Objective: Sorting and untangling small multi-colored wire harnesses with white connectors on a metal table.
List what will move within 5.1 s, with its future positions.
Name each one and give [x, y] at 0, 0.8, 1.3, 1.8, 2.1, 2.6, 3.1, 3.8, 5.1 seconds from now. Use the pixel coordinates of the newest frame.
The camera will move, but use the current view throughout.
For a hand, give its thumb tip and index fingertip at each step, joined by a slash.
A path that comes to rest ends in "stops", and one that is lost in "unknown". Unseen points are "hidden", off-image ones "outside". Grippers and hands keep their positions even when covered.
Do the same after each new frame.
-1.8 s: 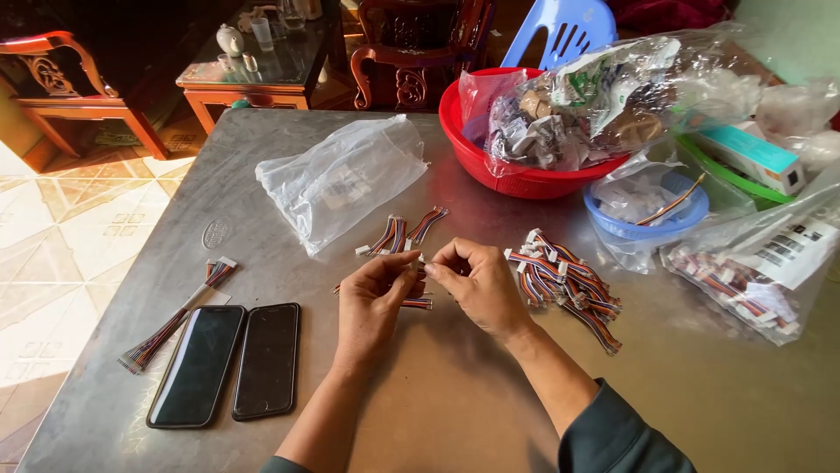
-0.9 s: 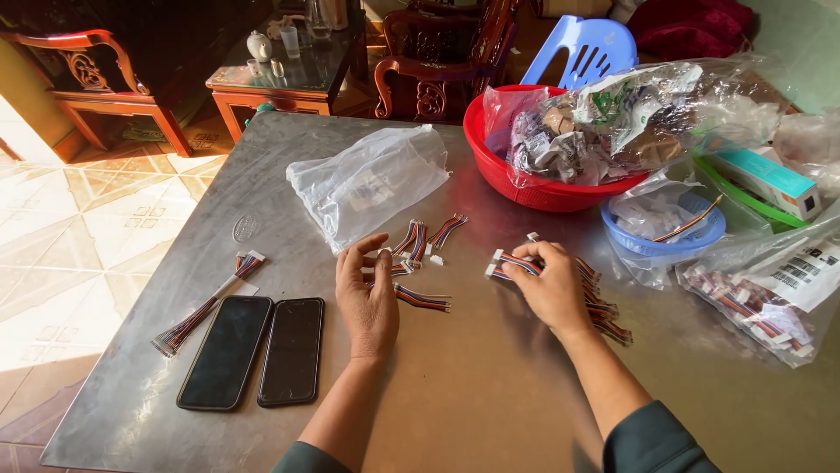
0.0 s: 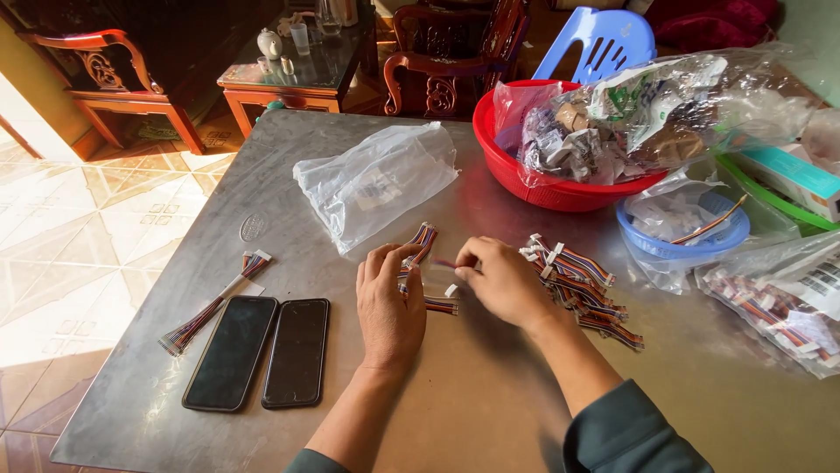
multicolored wire harness with loose ends: [448, 264] [455, 251] [457, 255] [465, 261] [453, 277] [458, 272] [465, 255] [465, 261] [449, 259]
left hand: [414, 270]/[421, 250] [450, 275]/[454, 283] [453, 289]/[459, 292] [461, 295]/[462, 293] [443, 266]/[446, 268] [459, 270]/[447, 272] [462, 275]/[465, 283] [461, 283]/[465, 288] [451, 266]/[449, 269]
right hand: [461, 274]/[463, 270] [435, 270]/[439, 267] [444, 272]/[449, 270] [452, 259]/[455, 263] [440, 279]/[442, 279] [447, 267]/[449, 272] [442, 266]/[451, 270] [454, 255]/[458, 257] [449, 262]/[451, 260]

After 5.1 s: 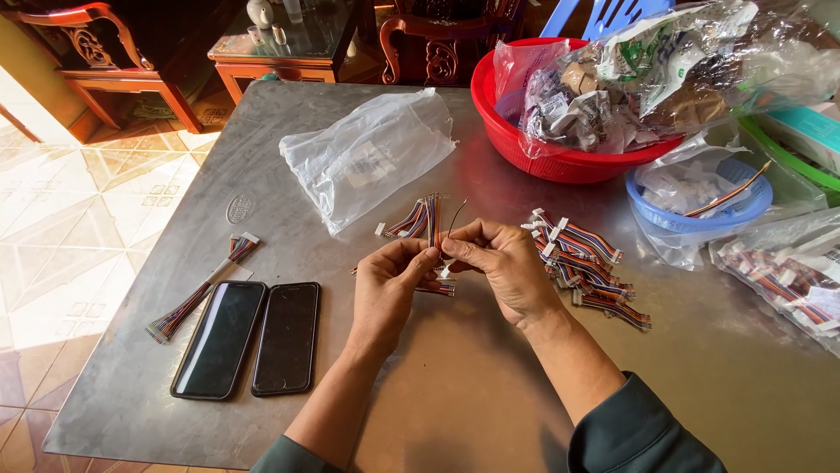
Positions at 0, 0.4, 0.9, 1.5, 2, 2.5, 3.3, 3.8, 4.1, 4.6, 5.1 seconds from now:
multicolored wire harness with loose ends: [440, 239] [445, 238] [447, 235] [450, 234] [452, 234] [479, 223] [469, 226] [476, 228] [473, 232] [476, 239] [478, 241]
left hand: [443, 247]/[442, 250] [449, 251]/[446, 252] [445, 252]/[447, 251] [444, 251]/[450, 251] [443, 253]/[449, 255] [447, 266]/[453, 248] [435, 255]/[432, 251] [432, 239]/[437, 232] [426, 241]/[428, 227] [432, 247]/[434, 221] [432, 247]/[436, 220]
right hand: [441, 242]/[444, 240] [435, 248]/[439, 241] [441, 248]/[445, 241] [439, 248]/[444, 243] [441, 248]/[445, 241] [461, 219]/[463, 217] [450, 228]/[452, 230] [460, 239]/[461, 234] [451, 246]/[456, 240] [454, 250]/[454, 240] [457, 254]/[455, 245]

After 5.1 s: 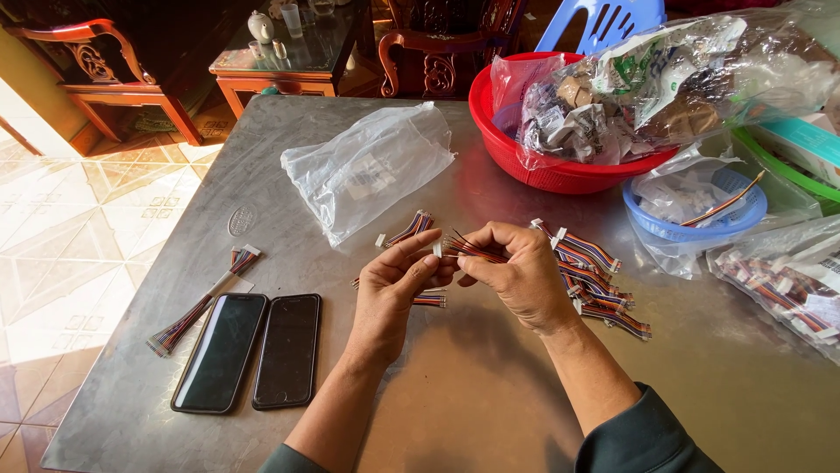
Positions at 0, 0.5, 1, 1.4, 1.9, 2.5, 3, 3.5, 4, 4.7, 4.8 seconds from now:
multicolored wire harness with loose ends: [478, 252] [477, 252] [472, 252] [471, 251] [455, 254] [468, 248] [469, 247] [470, 250] [467, 246] stops
left hand: [433, 258]/[436, 231] [435, 258]/[438, 230] [436, 259]/[436, 234] [438, 259]/[437, 235] [440, 265]/[435, 247] [436, 254]/[439, 253] [440, 263]/[442, 243] [441, 261]/[442, 235] stops

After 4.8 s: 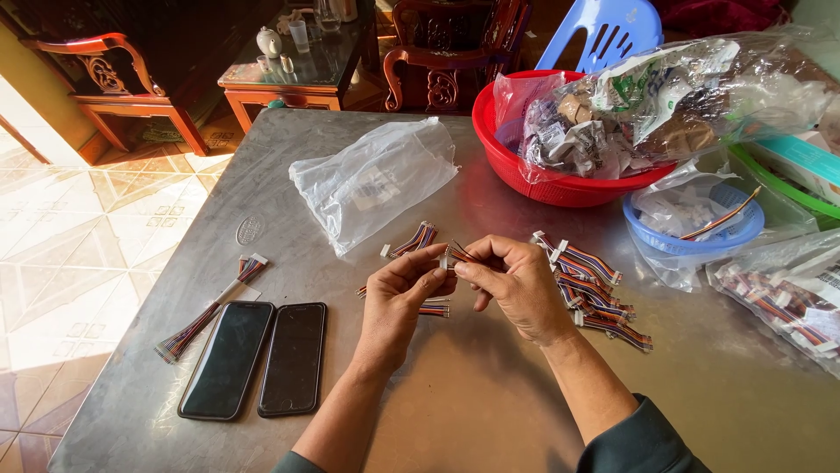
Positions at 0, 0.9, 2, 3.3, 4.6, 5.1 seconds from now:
left hand: [444, 271]/[444, 246] [439, 264]/[441, 260] [447, 274]/[446, 249] [447, 272]/[445, 245] [443, 271]/[439, 255] [440, 265]/[443, 263]

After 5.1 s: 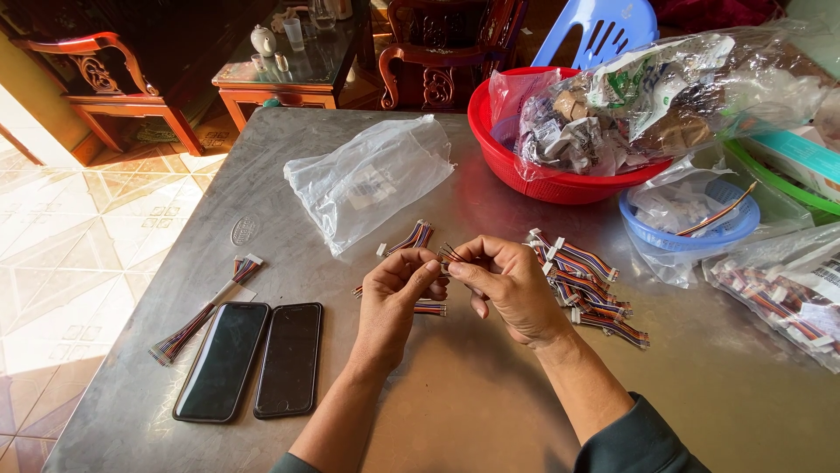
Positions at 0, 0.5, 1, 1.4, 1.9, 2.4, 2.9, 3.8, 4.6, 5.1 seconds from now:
right hand: [447, 265]/[448, 264] [460, 265]/[467, 267] [459, 270]/[467, 271] [459, 267]/[465, 271] [452, 268]/[459, 271] [452, 270]/[459, 269] [446, 272]/[447, 265] [448, 268]/[454, 266] [458, 268]/[467, 269] [453, 266]/[463, 269]

